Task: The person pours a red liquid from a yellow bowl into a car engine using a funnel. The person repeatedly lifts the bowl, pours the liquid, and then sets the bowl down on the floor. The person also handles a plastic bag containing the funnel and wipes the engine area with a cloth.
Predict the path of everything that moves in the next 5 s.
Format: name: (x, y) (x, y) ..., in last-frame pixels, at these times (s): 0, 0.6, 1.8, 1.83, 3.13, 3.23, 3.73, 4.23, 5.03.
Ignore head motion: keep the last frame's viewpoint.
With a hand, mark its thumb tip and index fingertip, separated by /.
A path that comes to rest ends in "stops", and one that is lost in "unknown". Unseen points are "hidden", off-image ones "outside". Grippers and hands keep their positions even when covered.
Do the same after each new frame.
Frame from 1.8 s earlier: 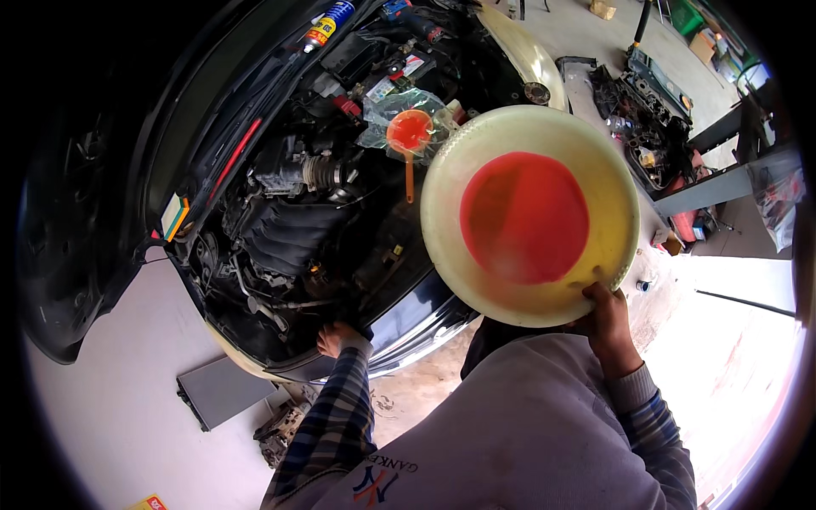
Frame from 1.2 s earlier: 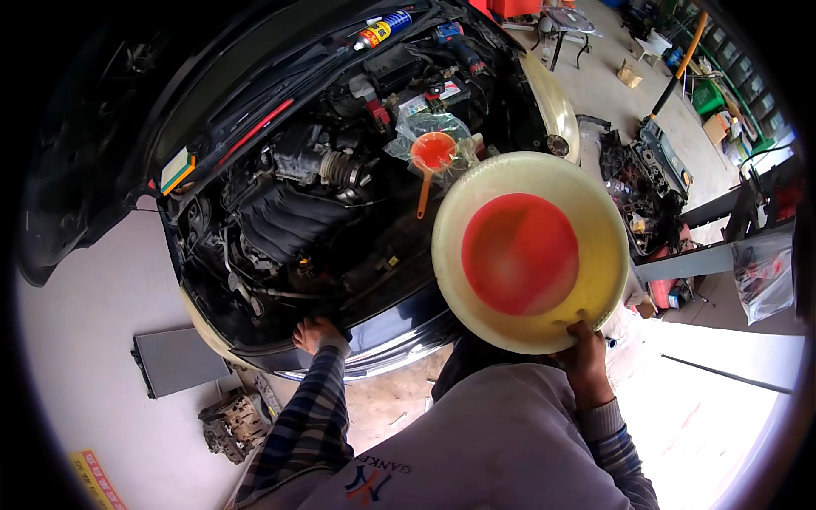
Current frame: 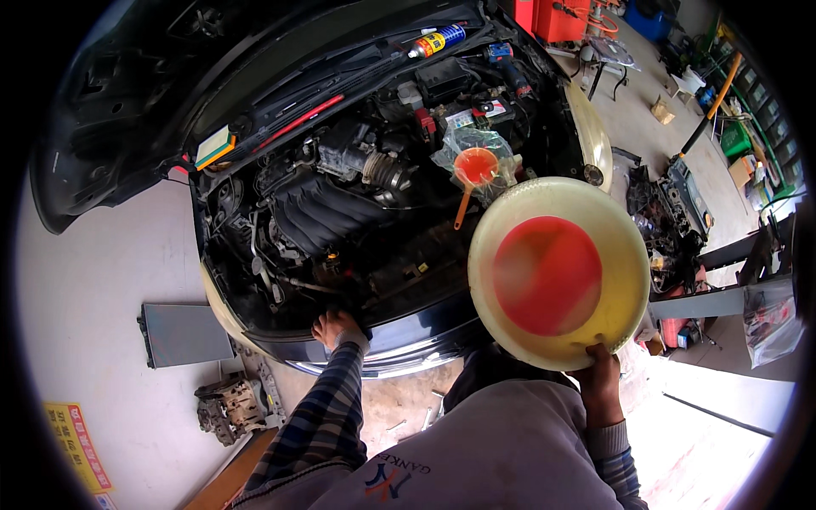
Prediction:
right hand: (572, 364)/(584, 350) (569, 370)/(586, 352) (595, 340)/(587, 330) (593, 344)/(587, 334) (582, 359)/(593, 343) (581, 357)/(592, 342) (593, 347)/(589, 335) (598, 346)/(594, 331) (595, 346)/(595, 333)

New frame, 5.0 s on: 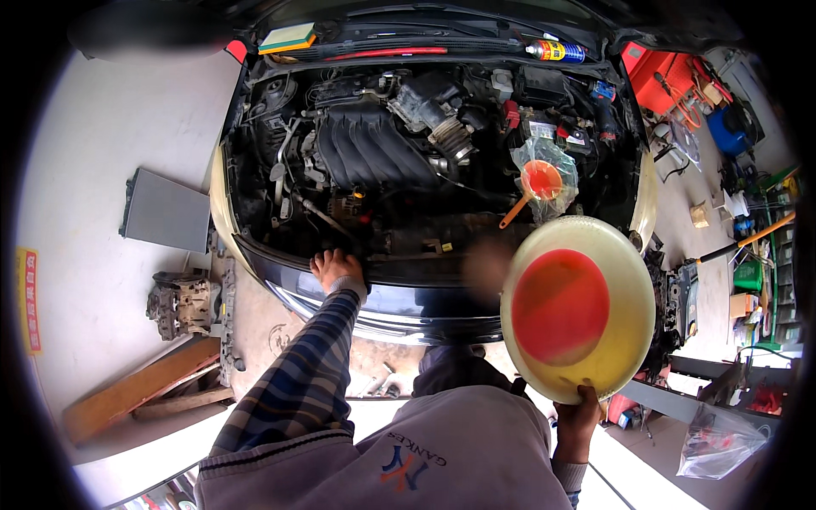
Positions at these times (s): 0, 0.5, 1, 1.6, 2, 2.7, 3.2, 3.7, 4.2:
yellow plastic bowl: (578, 310) (577, 309) (576, 309) (581, 306) (587, 308) (590, 308) (584, 305) (583, 307) (630, 303)
left hand: (347, 255)/(341, 253) (346, 256)/(340, 253) (346, 256)/(341, 252) (347, 254)/(340, 252) (354, 256)/(347, 252) (358, 256)/(350, 250) (356, 257)/(348, 253) (352, 258)/(345, 254) (505, 329)/(594, 281)
right hand: (574, 390)/(578, 379) (562, 394)/(574, 383) (569, 393)/(572, 383) (572, 394)/(580, 383) (598, 384)/(587, 378) (600, 378)/(591, 371) (593, 380)/(584, 377) stops

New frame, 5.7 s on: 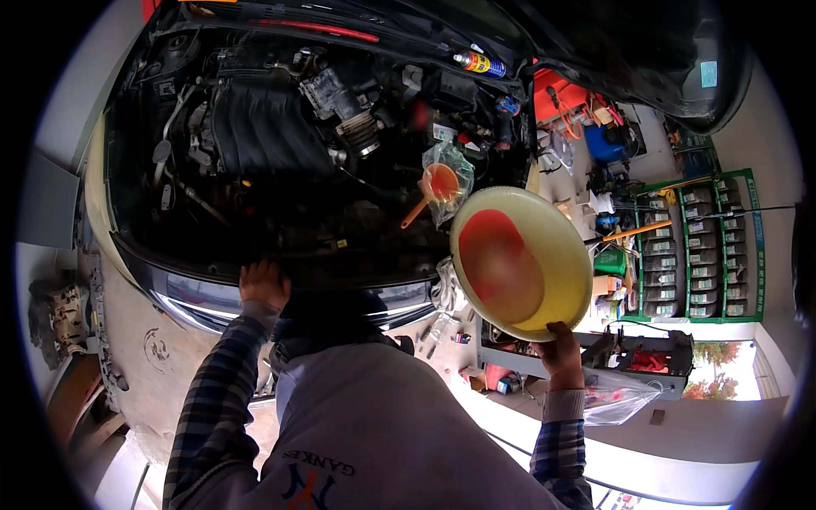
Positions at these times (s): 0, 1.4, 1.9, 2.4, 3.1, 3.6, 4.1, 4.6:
yellow plastic bowl: (522, 264) (524, 220) (521, 216) (519, 211) (524, 211) (525, 211) (528, 209) (523, 222)
right hand: (543, 328)/(544, 318) (567, 261)/(562, 255) (569, 254)/(563, 247) (572, 248)/(565, 240) (580, 247)/(573, 239) (583, 245)/(576, 238) (585, 243)/(579, 236) (583, 260)/(568, 260)

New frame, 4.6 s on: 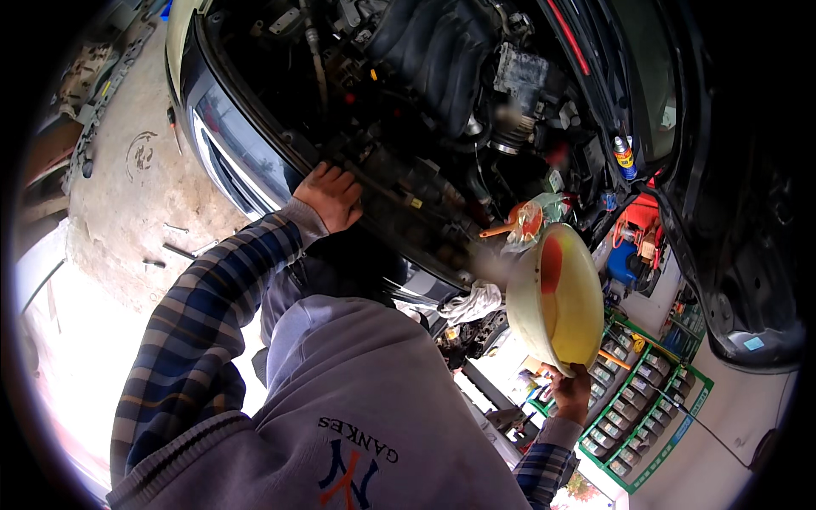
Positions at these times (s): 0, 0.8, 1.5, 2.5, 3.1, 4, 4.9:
yellow plastic bowl: (556, 300) (533, 313) (472, 324) stops
left hand: (355, 202)/(351, 192) (350, 197)/(345, 192) (343, 189)/(339, 178) (338, 181)/(339, 161) (338, 181)/(342, 157) (337, 184)/(341, 161) (342, 188)/(340, 173)
right hand: (574, 363)/(563, 353) (521, 382)/(519, 369) (449, 388)/(448, 374) (452, 385)/(440, 375) stops

